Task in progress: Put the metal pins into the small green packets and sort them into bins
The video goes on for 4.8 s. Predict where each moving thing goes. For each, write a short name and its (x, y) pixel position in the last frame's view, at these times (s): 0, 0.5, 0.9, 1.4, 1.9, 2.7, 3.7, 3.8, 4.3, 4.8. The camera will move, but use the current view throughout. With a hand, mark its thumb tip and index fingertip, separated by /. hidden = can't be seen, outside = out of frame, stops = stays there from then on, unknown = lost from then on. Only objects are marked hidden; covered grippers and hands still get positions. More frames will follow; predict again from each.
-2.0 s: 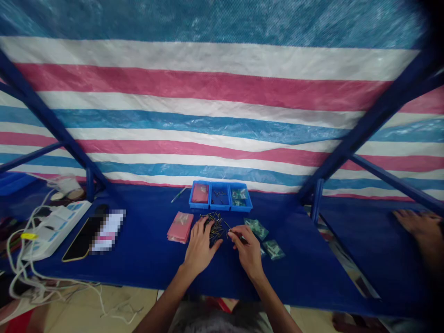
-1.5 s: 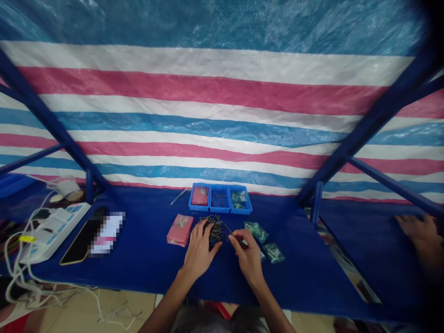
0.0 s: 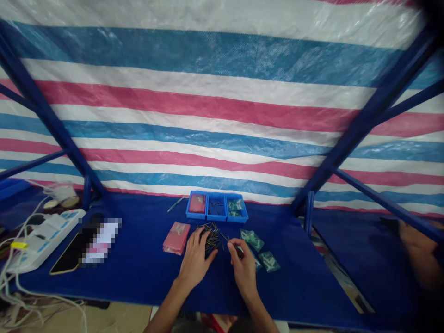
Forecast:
thin metal pin: (225, 238) (222, 215) hidden hidden hidden hidden hidden hidden hidden hidden
right hand: (231, 244)/(229, 244) (224, 213)/(220, 218) (226, 236)/(226, 239) (226, 230)/(224, 229) (224, 236)/(223, 230) (225, 238)/(227, 239) (225, 242)/(223, 241) (223, 244)/(223, 245) (223, 247)/(223, 248) (225, 247)/(226, 245)

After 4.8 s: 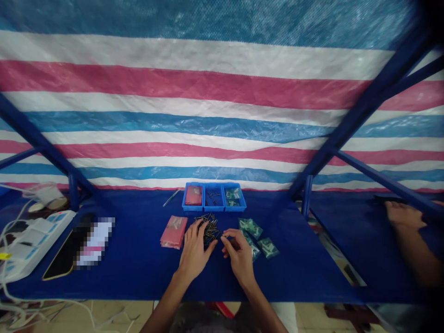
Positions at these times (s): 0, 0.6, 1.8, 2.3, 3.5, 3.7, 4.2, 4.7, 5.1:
left hand: (213, 238)/(209, 222) (209, 235)/(209, 222) (210, 236)/(208, 222) (210, 236)/(208, 223) (224, 235)/(219, 215) (224, 237)/(219, 217) (222, 226)/(219, 212) (214, 217)/(214, 204) (211, 217)/(213, 206)
right hand: (224, 238)/(224, 235) (223, 237)/(227, 240) (221, 209)/(222, 211) (223, 229)/(223, 231) (239, 236)/(235, 236) (240, 239)/(235, 237) (241, 241)/(236, 235) (240, 218)/(236, 216) (232, 214)/(227, 211)

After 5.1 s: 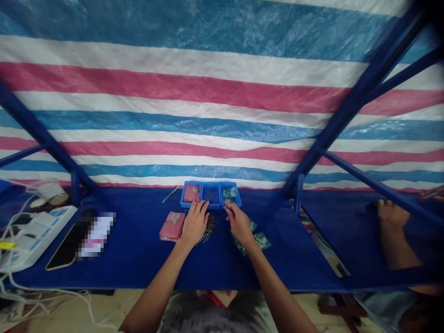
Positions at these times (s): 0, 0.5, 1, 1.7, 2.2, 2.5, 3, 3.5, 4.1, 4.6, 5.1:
left hand: (208, 212)/(211, 202) (210, 231)/(210, 214) (211, 238)/(209, 218) stops
right hand: (228, 209)/(223, 207) (228, 217)/(225, 214) (223, 229)/(222, 231) (222, 231)/(220, 232) (220, 233)/(222, 234) (221, 234)/(222, 233) (221, 233)/(222, 234) (223, 232)/(220, 231) (221, 234)/(220, 235) (223, 234)/(220, 234) (225, 232)/(225, 231)

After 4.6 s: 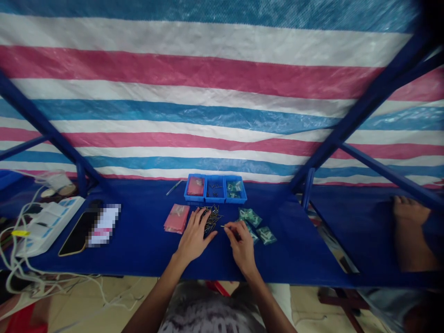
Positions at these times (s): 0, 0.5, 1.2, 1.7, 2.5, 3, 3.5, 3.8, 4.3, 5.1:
small green packet: hidden hidden hidden hidden hidden hidden (238, 225) (237, 223) (220, 232) (218, 232)
thin metal pin: (223, 226) (229, 226) (223, 229) (224, 226) (225, 209) hidden hidden hidden hidden hidden
left hand: (215, 230)/(212, 211) (215, 230)/(212, 211) (215, 230)/(211, 210) (215, 230)/(211, 211) (215, 230)/(211, 211) (214, 230)/(211, 211) (215, 230)/(211, 212) (214, 230)/(211, 212) (214, 233)/(219, 220) (210, 232)/(218, 225)
right hand: (228, 228)/(225, 227) (230, 226)/(229, 225) (227, 228)/(226, 231) (227, 228)/(227, 229) (227, 207)/(226, 220) (230, 200)/(231, 202) (235, 223)/(235, 219) (237, 219)/(233, 217) (228, 224)/(228, 222) (226, 224)/(222, 225)

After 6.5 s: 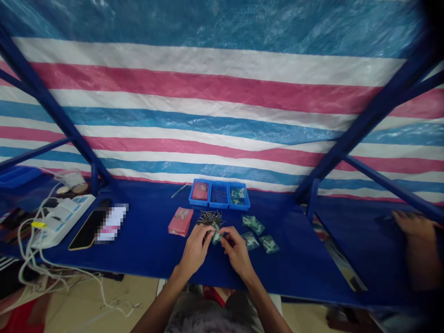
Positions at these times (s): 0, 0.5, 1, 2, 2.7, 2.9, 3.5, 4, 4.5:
small green packet: (216, 236) (220, 235) (216, 232) (216, 231) (216, 234) (218, 235) (219, 230) (216, 235) (240, 195)
left hand: (210, 233)/(214, 230) (213, 237)/(219, 224) (210, 231)/(214, 230) (213, 234)/(216, 232) (211, 233)/(215, 238) (209, 232)/(213, 242) (213, 234)/(217, 235) (208, 230)/(213, 237) (207, 228)/(211, 228)
right hand: (221, 237)/(220, 232) (226, 231)/(226, 229) (224, 235)/(224, 230) (228, 229)/(223, 230) (220, 238)/(217, 231) (224, 233)/(222, 230) (228, 232)/(226, 228) (221, 238)/(216, 233) (241, 194)/(239, 192)

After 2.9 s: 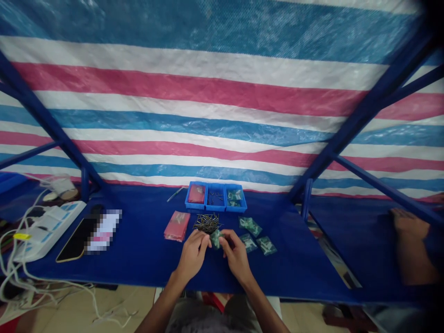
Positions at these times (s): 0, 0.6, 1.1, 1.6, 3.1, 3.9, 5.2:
small green packet: (216, 239) (217, 234) (214, 239) (237, 197) stops
pink plastic packet: (177, 226) (177, 226) (177, 226) (177, 226) (179, 222) (215, 242) (213, 245)
left hand: (207, 236)/(211, 246) (211, 238)/(214, 238) (205, 234)/(210, 241) (204, 232)/(208, 232) (172, 219)/(172, 209) (200, 245)/(206, 227) (214, 242)/(214, 249)
right hand: (221, 237)/(220, 234) (226, 235)/(224, 231) (219, 242)/(214, 236) (238, 196)/(236, 194) (229, 239)/(225, 228) (223, 241)/(225, 237) (227, 242)/(227, 229)

